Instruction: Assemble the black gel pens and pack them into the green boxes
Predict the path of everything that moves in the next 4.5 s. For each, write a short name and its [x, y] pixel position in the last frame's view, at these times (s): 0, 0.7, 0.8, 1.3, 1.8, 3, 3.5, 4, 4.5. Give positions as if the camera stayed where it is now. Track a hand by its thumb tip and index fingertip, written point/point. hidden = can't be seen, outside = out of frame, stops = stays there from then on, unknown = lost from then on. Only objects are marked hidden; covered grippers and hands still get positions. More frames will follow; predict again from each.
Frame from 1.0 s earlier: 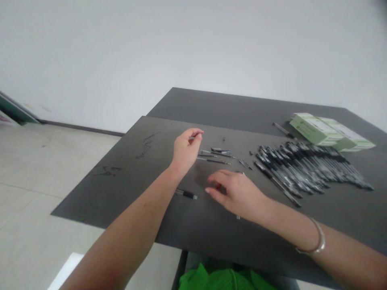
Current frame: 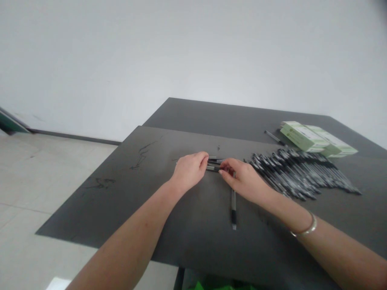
clear pen barrel with black grip: [212, 168] [206, 159] [206, 159] [206, 160] [207, 161] [213, 159] [215, 161] stops
thin black ink refill: [215, 168] [222, 165] [229, 161] [240, 162] [242, 164] [246, 162] stops
left hand: [206, 158]/[208, 160] [198, 152]/[201, 153] [198, 152]/[202, 153] [199, 153]/[202, 154] [200, 153]/[202, 154] [213, 159]/[203, 170] [214, 160]/[205, 170] [214, 161]/[208, 169] [216, 164]/[213, 169]
right hand: [223, 171]/[220, 170] [235, 170]/[233, 171] [245, 169]/[242, 169] [259, 168]/[255, 165] [262, 168]/[257, 166] [267, 166]/[263, 163] [267, 167]/[264, 164] [270, 169]/[265, 166] [270, 170]/[266, 167]

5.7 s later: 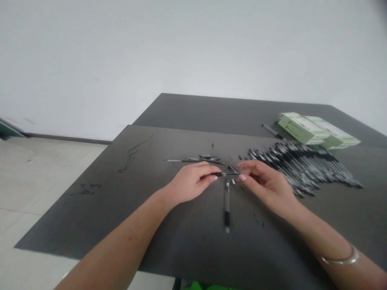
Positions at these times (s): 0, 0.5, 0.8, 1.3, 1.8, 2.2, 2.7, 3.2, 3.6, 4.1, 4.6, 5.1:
clear pen barrel with black grip: [215, 174] [212, 171] [213, 172] [213, 177] [214, 179] [215, 181] [215, 182] [217, 184] stops
small silver pen tip cone: [233, 181] [232, 181] [234, 182] [237, 177] [232, 180] [228, 183] [227, 183] stops
left hand: [215, 176]/[223, 172] [214, 174]/[220, 170] [215, 176]/[221, 173] [216, 180]/[223, 177] [217, 181]/[224, 180] [219, 184]/[225, 182] [219, 184]/[225, 182] [219, 186]/[225, 183] stops
right hand: [243, 176]/[239, 168] [235, 182]/[229, 181] [236, 184]/[234, 185] [237, 181]/[236, 177] [234, 184]/[231, 181] [232, 184]/[229, 185] [231, 186]/[227, 187] [231, 185]/[233, 196] [229, 187]/[233, 198] [230, 187]/[229, 193] [230, 189]/[230, 193] [228, 189]/[237, 202]

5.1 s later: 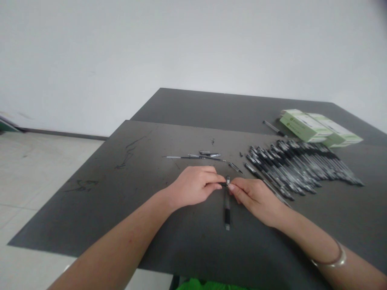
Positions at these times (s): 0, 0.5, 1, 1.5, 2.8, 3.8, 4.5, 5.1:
clear pen barrel with black grip: [220, 184] [220, 183] [218, 182] [220, 182] [212, 161] [205, 182] [213, 177] [209, 160]
small silver pen tip cone: [228, 184] [229, 183] [228, 182] [228, 183] [231, 178] [195, 204] [225, 204] [231, 175]
clear pen cap with black clip: [236, 168] [236, 168] [236, 168] [236, 168] [236, 168] [235, 170] [247, 173] [246, 175]
left hand: [220, 185]/[227, 183] [221, 184]/[227, 183] [220, 183]/[227, 181] [220, 184]/[226, 182] [208, 152]/[208, 158] [219, 164]/[218, 171] [215, 159]/[211, 165] [206, 150]/[204, 155]
right hand: [229, 186]/[238, 200] [229, 186]/[237, 199] [231, 186]/[231, 192] [230, 186]/[232, 196] [235, 181]/[230, 187] [239, 174]/[236, 172] [244, 174]/[242, 172] [242, 178]/[241, 175]

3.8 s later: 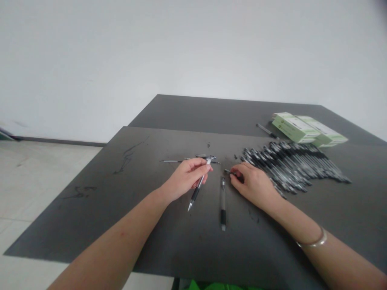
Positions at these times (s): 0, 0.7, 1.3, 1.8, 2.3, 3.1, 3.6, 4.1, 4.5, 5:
clear pen barrel with black grip: [200, 184] [207, 179] [203, 162] [204, 163] [206, 165] [208, 167] [221, 167] [250, 168] [254, 173] [246, 169]
clear pen barrel with black grip: [223, 204] [223, 204] [223, 204] [223, 204] [223, 204] [223, 204] [223, 204] [223, 204] [223, 203] [213, 196]
small silver pen tip cone: [190, 205] [218, 204] [225, 176] [225, 175] hidden hidden hidden hidden hidden hidden
clear pen cap with black clip: [229, 172] [238, 174] [237, 176] [234, 178] [233, 180] [233, 182] [248, 165] [270, 148] [270, 149] [238, 160]
left hand: [213, 166]/[212, 173] [209, 162]/[205, 168] [200, 153]/[199, 158] [201, 154]/[199, 157] [204, 156]/[200, 159] [207, 161]/[203, 164] [213, 170]/[214, 168] [217, 182]/[221, 184] [225, 206]/[230, 203] [219, 199]/[217, 197]
right hand: [233, 176]/[231, 174] [236, 175]/[235, 173] [235, 179]/[234, 176] [231, 180]/[232, 177] [227, 181]/[228, 179] [228, 182]/[229, 183] [240, 170]/[237, 164] [261, 152]/[259, 158] [260, 152]/[256, 163] [243, 173]/[243, 167]

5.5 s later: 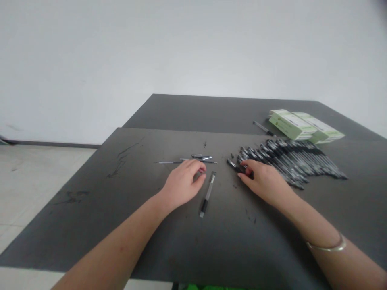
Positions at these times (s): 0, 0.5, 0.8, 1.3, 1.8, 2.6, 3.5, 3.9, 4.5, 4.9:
clear pen barrel with black grip: [208, 194] [208, 194] [208, 194] [208, 194] [208, 194] [214, 197] [209, 183] [212, 181] [198, 169] [198, 168]
thin black ink refill: [201, 161] [201, 161] [201, 161] [195, 165] [219, 159] [239, 168] [255, 158] [257, 159] [251, 163] [249, 164]
left hand: [203, 176]/[205, 174] [186, 164]/[193, 160] [185, 165]/[192, 164] [185, 166]/[191, 160] [198, 168]/[198, 166] [216, 201]/[212, 196] [205, 187]/[206, 188] [210, 189]/[215, 183] [207, 168]/[205, 172] [206, 166]/[205, 169]
right hand: [241, 173]/[241, 166] [237, 171]/[234, 169] [224, 168]/[217, 168] [209, 165]/[210, 167] [233, 166]/[229, 165] [241, 167]/[233, 164] [264, 151]/[255, 156] [266, 149]/[259, 156] [254, 158]/[250, 164] [253, 160]/[249, 166]

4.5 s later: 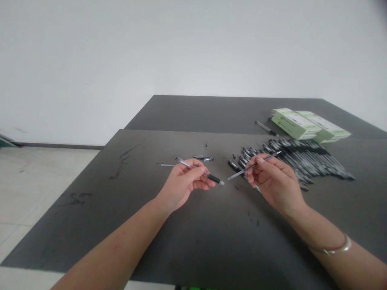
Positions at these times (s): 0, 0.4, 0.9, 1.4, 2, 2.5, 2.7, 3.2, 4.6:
clear pen barrel with black grip: [200, 171] [199, 170] [199, 169] [198, 168] [197, 166] [196, 167] [197, 167] [198, 167] [179, 155]
thin black ink refill: [255, 165] [252, 166] [252, 166] [252, 165] [250, 163] [250, 163] [246, 168] [235, 170] [202, 152]
left hand: [209, 169]/[207, 173] [208, 168]/[206, 171] [207, 167]/[206, 170] [205, 165]/[203, 168] [203, 164]/[202, 165] [202, 164]/[200, 164] [204, 165]/[203, 166] [205, 165]/[203, 166] [179, 147]/[183, 153]
right hand: [257, 159]/[253, 166] [256, 161]/[252, 167] [255, 161]/[252, 167] [255, 162]/[251, 165] [254, 161]/[249, 162] [251, 162]/[244, 162] [243, 169]/[237, 166] [245, 170]/[239, 165] [230, 167]/[226, 168]

